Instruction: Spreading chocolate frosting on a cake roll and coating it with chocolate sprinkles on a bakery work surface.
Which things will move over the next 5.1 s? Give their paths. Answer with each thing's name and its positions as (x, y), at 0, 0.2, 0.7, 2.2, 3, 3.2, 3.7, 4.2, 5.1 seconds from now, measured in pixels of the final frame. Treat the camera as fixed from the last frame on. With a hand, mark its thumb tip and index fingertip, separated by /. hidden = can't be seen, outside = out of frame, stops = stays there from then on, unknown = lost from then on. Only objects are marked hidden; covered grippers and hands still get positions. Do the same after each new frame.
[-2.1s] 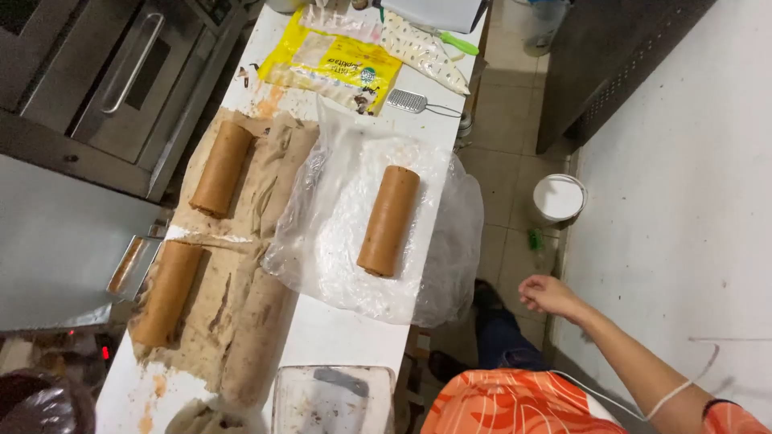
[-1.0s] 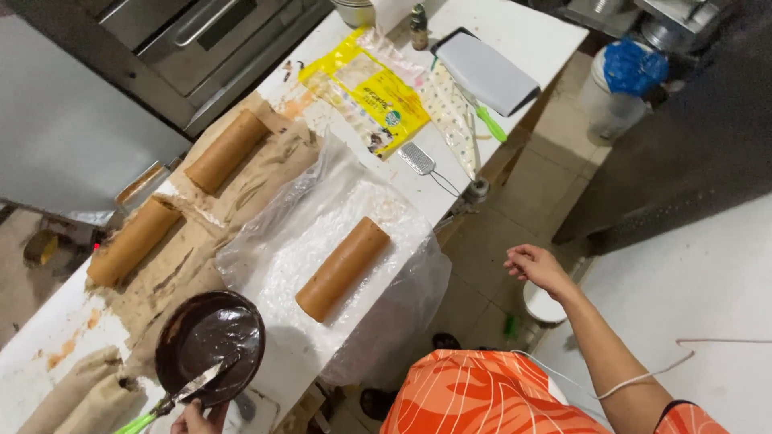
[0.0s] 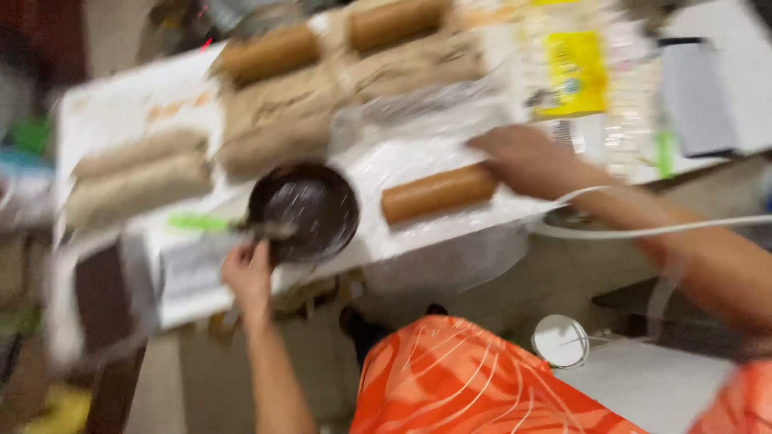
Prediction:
dark bowl of chocolate frosting: (303, 213) (316, 225) (365, 227) (384, 177) (341, 173) (325, 179) (321, 185) (321, 191) (311, 180)
green-handled frosting spatula: (232, 225) (246, 232) (295, 212) (403, 206) (446, 218) (476, 211) (464, 210) (458, 216) (449, 177)
left hand: (262, 244)/(259, 249) (273, 251)/(269, 258) (314, 238)/(312, 243) (336, 203)/(332, 202) (296, 188)/(291, 190) (282, 194)/(276, 196) (277, 201)/(272, 203) (276, 207)/(272, 212) (273, 205)/(271, 210)
right hand: (486, 171)/(464, 153) (374, 229)/(361, 199) (303, 194)/(292, 173) (415, 209)/(410, 199) (460, 242)/(458, 230) (477, 243)/(472, 227) (465, 239)/(460, 221) (463, 244)/(458, 231) (456, 197)/(464, 177)

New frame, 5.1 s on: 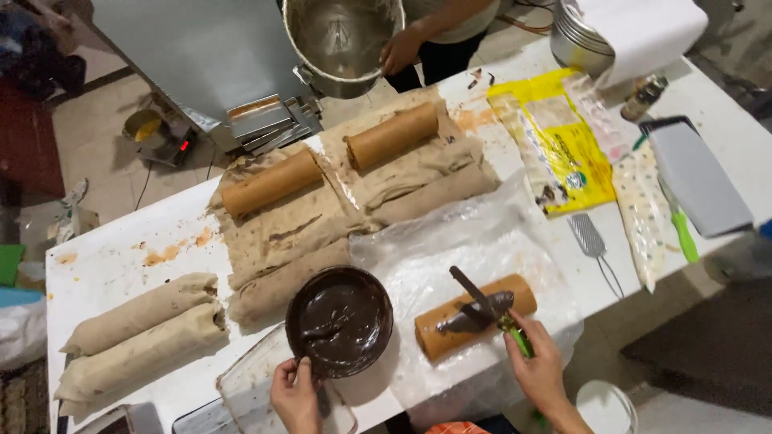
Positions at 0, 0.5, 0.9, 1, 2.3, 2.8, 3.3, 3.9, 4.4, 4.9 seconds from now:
dark bowl of chocolate frosting: (339, 321) (344, 325) (341, 327) (347, 332) (342, 351) (332, 356) (338, 354) stops
green-handled frosting spatula: (495, 313) (501, 308) (528, 323) (491, 361) (553, 321) (515, 327) (511, 319) (529, 338) (442, 382) (442, 374)
left hand: (304, 361)/(302, 366) (312, 368)/(310, 374) (303, 366)/(298, 372) (307, 369)/(299, 372) (296, 385)/(290, 386) (291, 390)/(286, 394) (297, 382)/(293, 385) (297, 383)/(290, 384) (305, 386)/(299, 389) (301, 387)/(293, 390)
right hand: (507, 336)/(510, 313) (518, 333)/(515, 311) (537, 350)/(538, 340) (504, 375)/(504, 363) (559, 345)/(563, 333) (525, 342)/(526, 333) (519, 343)/(518, 328) (537, 360)/(539, 350) (463, 398)/(459, 380) (457, 393)/(456, 379)

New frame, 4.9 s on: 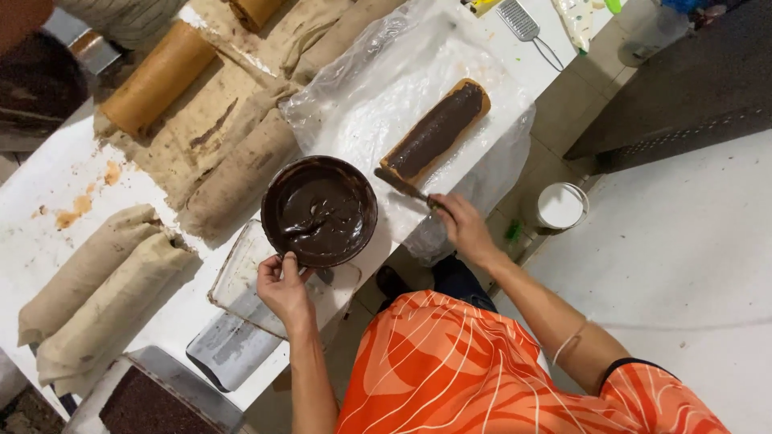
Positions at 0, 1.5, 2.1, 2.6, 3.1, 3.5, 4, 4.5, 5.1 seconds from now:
dark bowl of chocolate frosting: (318, 212) (306, 208) (327, 189) (324, 168) (309, 177) (288, 185) (283, 190) (290, 192) (292, 192)
green-handled frosting spatula: (420, 197) (404, 158) (381, 215) (461, 137) (424, 170) (443, 123) (467, 82) (384, 153) (375, 155)
left hand: (290, 254)/(284, 259) (282, 254)/(276, 260) (297, 239)/(293, 244) (302, 216)/(298, 222) (286, 226)/(281, 230) (263, 231)/(256, 233) (252, 235)/(250, 241) (263, 238)/(256, 241) (262, 237)/(257, 239)
right hand: (439, 206)/(433, 195) (420, 173)/(412, 161) (398, 212)/(389, 216) (480, 148)/(474, 138) (442, 181)/(434, 175) (467, 136)/(455, 128) (483, 85)/(484, 84) (395, 148)/(393, 150) (394, 159)/(392, 158)

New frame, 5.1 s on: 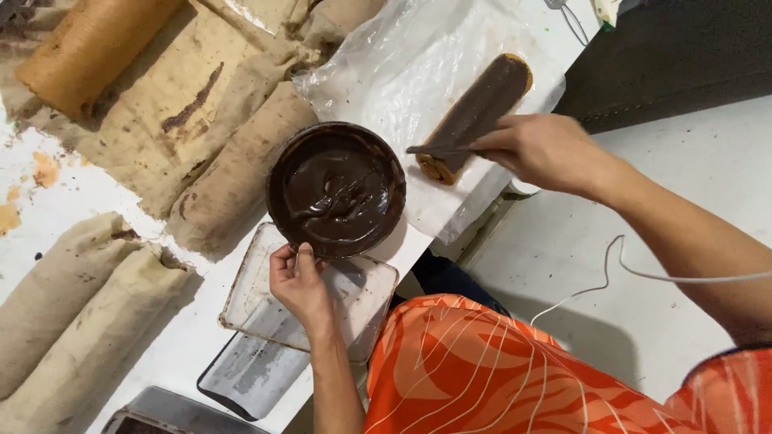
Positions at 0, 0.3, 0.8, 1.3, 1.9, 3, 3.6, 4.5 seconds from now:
dark bowl of chocolate frosting: (335, 189) (331, 185) (328, 184) (333, 186) (339, 183) (357, 204) (357, 191) (303, 194)
green-handled frosting spatula: (458, 149) (506, 122) (569, 44) (454, 132) (495, 137) (551, 116) (520, 136) (550, 116)
left hand: (305, 246)/(298, 249) (302, 245)/(296, 248) (296, 242)/(294, 249) (303, 243)/(295, 247) (304, 238)/(302, 244) (323, 251)/(323, 258) (321, 244)/(315, 247) (289, 259)/(282, 268)
right hand: (489, 157)/(477, 154) (536, 139)/(524, 128) (585, 60)/(569, 64) (481, 137)/(470, 132) (520, 159)/(514, 153) (554, 137)/(555, 121) (536, 164)/(533, 156) (556, 135)/(559, 113)

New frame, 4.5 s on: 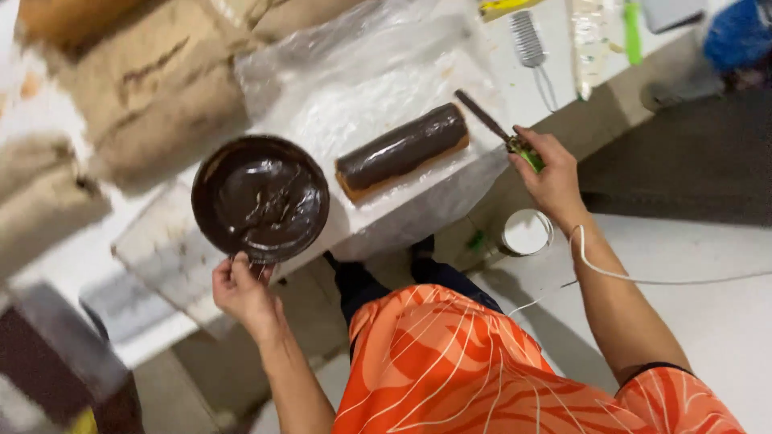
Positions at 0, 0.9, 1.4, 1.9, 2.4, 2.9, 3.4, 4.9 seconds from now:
dark bowl of chocolate frosting: (261, 199) (288, 290) (304, 234) (327, 216) (315, 217) (305, 241) (296, 277) (285, 267)
green-handled frosting spatula: (502, 133) (402, 126) (382, 126) (385, 175) (414, 166) (411, 133) (357, 147) (357, 125)
left hand: (242, 255)/(236, 262) (305, 326)/(304, 335) (300, 293)/(301, 299) (318, 273)/(318, 277) (309, 273)/(308, 277) (302, 293)/(306, 297) (299, 326)/(305, 331) (288, 319)/(293, 325)
right hand: (509, 152)/(510, 130) (419, 102)/(414, 107) (408, 113)/(396, 116) (410, 167)/(401, 162) (438, 155)/(420, 155) (446, 109)/(413, 126) (391, 124)/(360, 140) (380, 105)/(360, 117)

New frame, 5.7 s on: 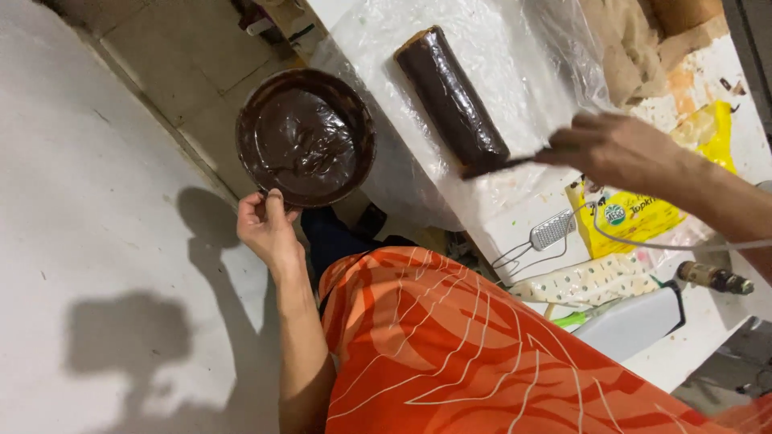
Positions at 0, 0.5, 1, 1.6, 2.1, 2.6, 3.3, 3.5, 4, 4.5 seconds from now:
dark bowl of chocolate frosting: (305, 137) (338, 121) (351, 120) (330, 122) (366, 107) (357, 9) (294, 115) (307, 99) (423, 29) (687, 22)
green-handled frosting spatula: (519, 162) (525, 174) (512, 172) (564, 160) (588, 152) (508, 112) (474, 78) (469, 93) (586, 82) outside
left hand: (272, 194)/(268, 202) (299, 176)/(293, 182) (306, 171)/(302, 178) (296, 180)/(293, 188) (320, 158)/(315, 166) (296, 57)/(289, 63) (261, 179)/(253, 186) (266, 158)/(257, 163) (370, 74)/(363, 84) (630, 25)/(618, 25)
right hand: (564, 161)/(531, 152) (567, 185)/(548, 181) (551, 177)/(537, 169) (605, 148)/(582, 150) (632, 140)/(604, 142) (506, 134)/(514, 103) (479, 121)/(477, 95) (485, 134)/(481, 103) (598, 119)/(597, 99) outside

